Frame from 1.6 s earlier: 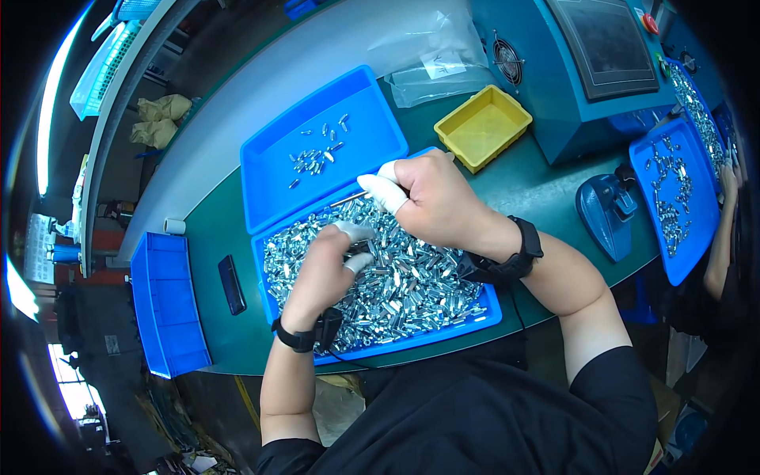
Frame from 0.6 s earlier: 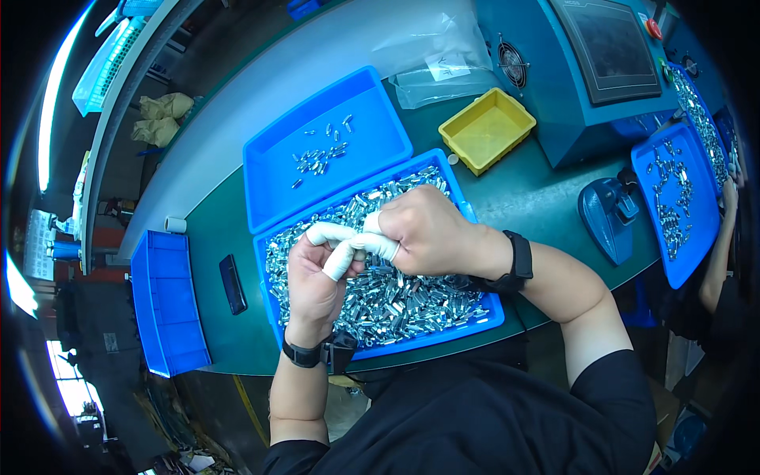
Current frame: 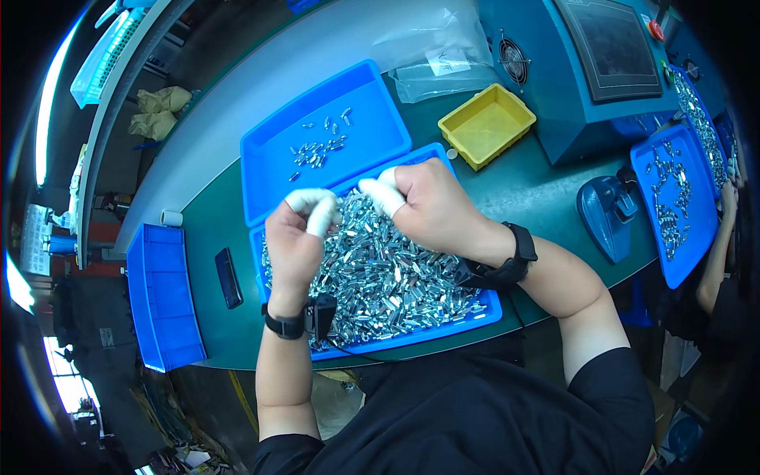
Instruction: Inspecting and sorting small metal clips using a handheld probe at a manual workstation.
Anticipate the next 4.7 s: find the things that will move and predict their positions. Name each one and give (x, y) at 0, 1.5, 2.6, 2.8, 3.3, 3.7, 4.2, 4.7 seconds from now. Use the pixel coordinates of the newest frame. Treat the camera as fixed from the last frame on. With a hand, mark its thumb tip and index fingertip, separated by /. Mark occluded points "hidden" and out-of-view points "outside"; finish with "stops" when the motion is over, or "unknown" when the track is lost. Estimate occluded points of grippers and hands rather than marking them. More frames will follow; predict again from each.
thin metal probe rod: (350, 197) (344, 227) (350, 190) (339, 200) (343, 214) (346, 219) stops
small metal clip: hidden hidden hidden hidden (324, 222) (342, 220) (353, 215) (354, 217)
left hand: (336, 210)/(330, 195) (337, 234)/(336, 225) (333, 241)/(339, 226) (319, 234)/(324, 223) (314, 222)/(321, 212) (329, 222)/(336, 218) (346, 220)/(344, 212) (347, 224)/(344, 217)
right hand: (372, 194)/(388, 207) (356, 221)/(370, 225) (370, 183)/(392, 198) (361, 190)/(380, 203) (361, 206)/(366, 206) (368, 218)/(373, 218) (362, 209)/(368, 227) (358, 211)/(377, 234)

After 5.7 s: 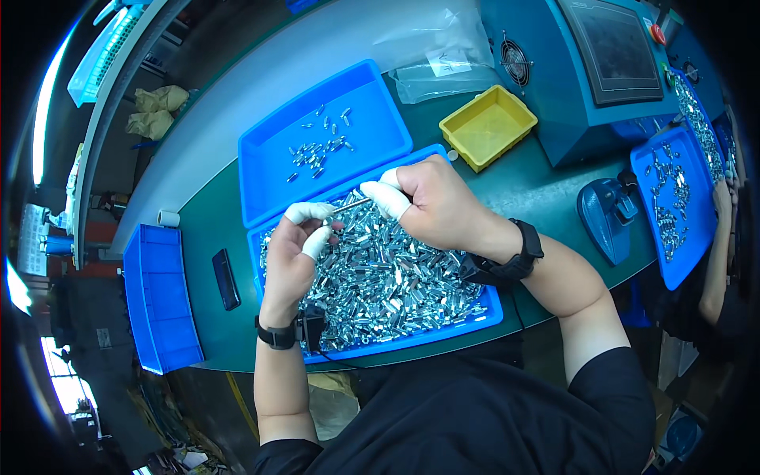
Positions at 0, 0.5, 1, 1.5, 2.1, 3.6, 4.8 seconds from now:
thin metal probe rod: (353, 204) (354, 215) (364, 218) (384, 159) (371, 183) (359, 201) (367, 180)
small metal clip: (328, 221) (334, 223) (367, 220) (328, 171) hidden hidden hidden
left hand: (332, 230)/(329, 215) (336, 232)/(331, 216) (367, 225)/(360, 221) (332, 185)/(327, 173) (341, 215)/(346, 201) (364, 205)/(356, 197) (349, 218)/(352, 205)
right hand: (375, 195)/(391, 206) (376, 207)/(390, 213) (374, 216)/(391, 233) (405, 161)/(419, 184) (393, 174)/(415, 195) (375, 202)/(389, 224) (387, 171)/(406, 195)

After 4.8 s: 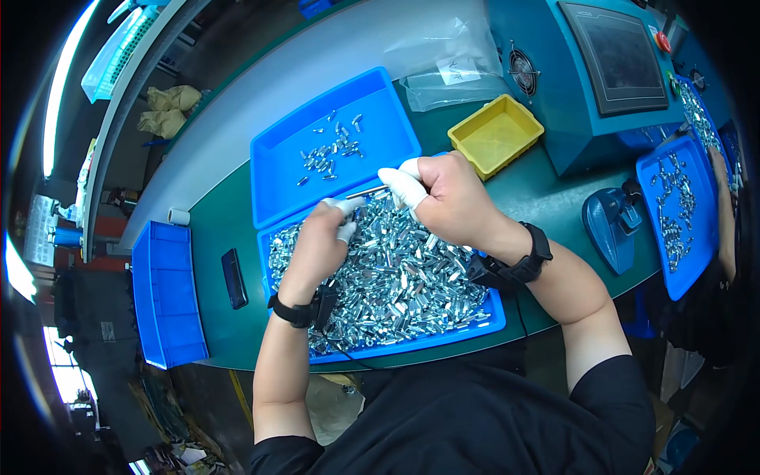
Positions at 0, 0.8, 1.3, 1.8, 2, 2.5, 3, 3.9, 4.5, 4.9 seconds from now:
thin metal probe rod: (368, 190) (361, 210) (363, 230) (345, 229) (364, 263) (398, 327) (410, 315) (394, 341) (413, 326) (426, 328)
small metal clip: hidden (338, 220) (362, 230) (316, 226) hidden hidden hidden hidden hidden hidden
small metal clip: hidden hidden hidden hidden hidden hidden (388, 318) (408, 337) (388, 321) hidden
left hand: (353, 224)/(356, 212) (330, 224)/(330, 214) (361, 236)/(358, 229) (309, 229)/(311, 226) (284, 216)/(282, 205) (329, 286)/(331, 269) (378, 321)/(392, 310) (407, 341)/(402, 337) (382, 319)/(381, 312) (350, 265)/(352, 242)
right hand: (386, 182)/(404, 204) (379, 202)/(394, 212) (372, 232)/(385, 240) (359, 224)/(372, 255) (383, 255)/(389, 288) (416, 323)/(419, 346) (425, 311)/(428, 334) (408, 336)/(415, 350) (430, 327)/(432, 349) (448, 323)/(444, 347)

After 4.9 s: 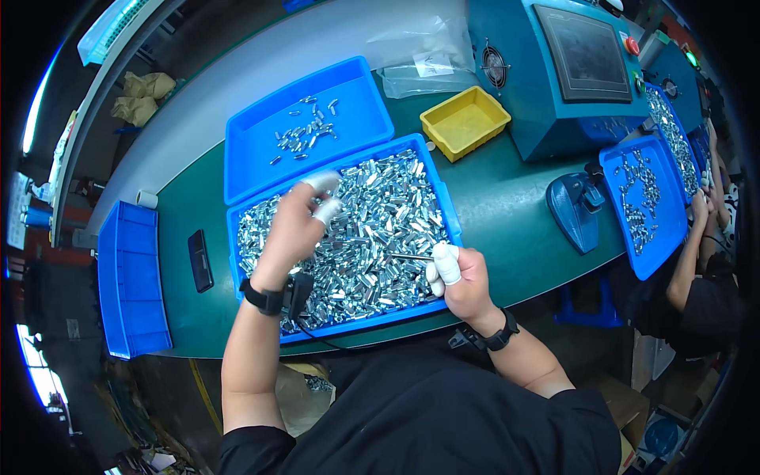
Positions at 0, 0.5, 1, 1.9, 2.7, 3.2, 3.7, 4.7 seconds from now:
small metal clip: hidden (346, 215) (377, 245) (413, 256) hidden hidden hidden hidden
small metal clip: hidden hidden hidden hidden hidden (379, 239) (386, 236) (417, 259)
left hand: (332, 201)/(336, 179) (344, 222)/(353, 209) (369, 249)/(378, 238) (405, 261)/(408, 252) (346, 228)/(357, 215) (368, 239)/(371, 228) (377, 246)/(378, 232) (408, 264)/(406, 271)
right hand: (437, 248)/(432, 279) (436, 242)/(432, 272) (426, 242)/(426, 269) (417, 250)/(421, 278) (429, 245)/(424, 273) (430, 238)/(427, 265) (428, 243)/(428, 269) (420, 252)/(422, 275)

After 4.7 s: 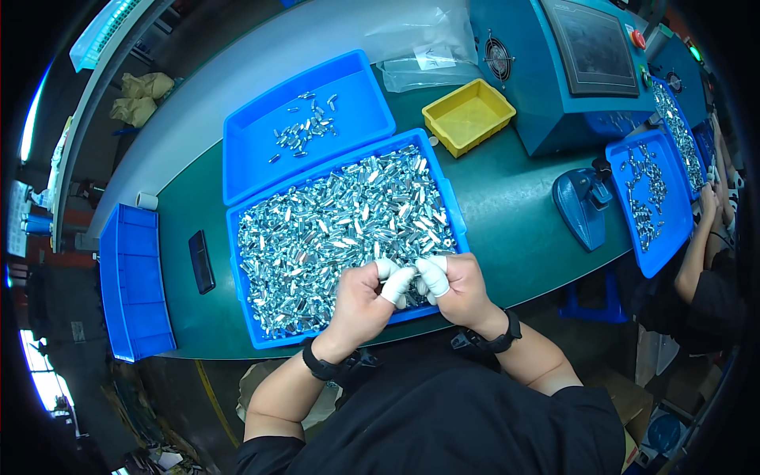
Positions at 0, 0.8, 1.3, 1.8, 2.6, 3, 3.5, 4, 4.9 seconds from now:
thin metal probe rod: (413, 274) (401, 270) (401, 267) (404, 264) (392, 276) (400, 264) (418, 262) (413, 256) (399, 269)
small metal clip: (417, 271) (283, 168) hidden hidden hidden hidden hidden hidden hidden
small metal clip: hidden hidden hidden (381, 262) (407, 273) (411, 266) hidden hidden hidden
small metal clip: hidden hidden hidden hidden hidden hidden hidden (296, 221) (386, 267)
left hand: (408, 276)/(406, 283) (284, 183)/(287, 184) (290, 229)/(290, 219) (379, 267)/(383, 249) (403, 279)/(400, 273) (400, 270)/(398, 261) (308, 177)/(306, 166) (287, 225)/(285, 214) (378, 271)/(380, 263)
right hand: (420, 265)/(423, 287) (423, 262)/(420, 293) (421, 257)/(419, 286) (422, 256)/(423, 282) (411, 267)/(414, 293) (421, 263)/(421, 291) (440, 259)/(434, 290) (435, 251)/(431, 282) (415, 265)/(418, 286)

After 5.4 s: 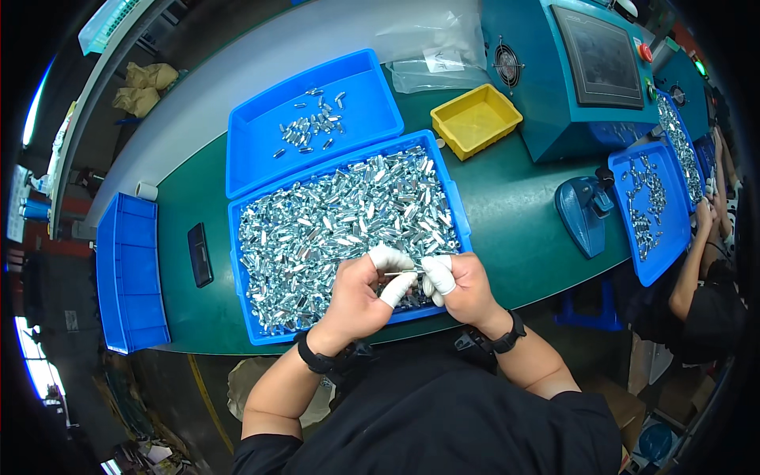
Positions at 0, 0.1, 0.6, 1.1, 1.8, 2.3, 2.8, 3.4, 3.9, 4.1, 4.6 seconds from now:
thin metal probe rod: (406, 273) (407, 272) (424, 271) (414, 267) (401, 263) (398, 274) (403, 270) (402, 270) (403, 284) (401, 284) (419, 265)
small metal clip: (417, 271) (416, 272) (182, 124) (206, 139) hidden hidden hidden hidden hidden hidden hidden
small metal clip: hidden hidden hidden hidden hidden hidden hidden (373, 266) (404, 282) (410, 282) (297, 186)
left hand: (409, 276)/(409, 269) (406, 271)/(407, 266) (170, 133)/(178, 122) (197, 142)/(202, 132) (230, 288)/(235, 250) (260, 305)/(260, 284) (302, 285)/(299, 272) (364, 265)/(367, 254) (396, 279)/(393, 275) (405, 286)/(402, 279) (301, 196)/(302, 189)
right hand: (425, 265)/(428, 291) (426, 264)/(428, 290) (445, 267)/(437, 296) unknown

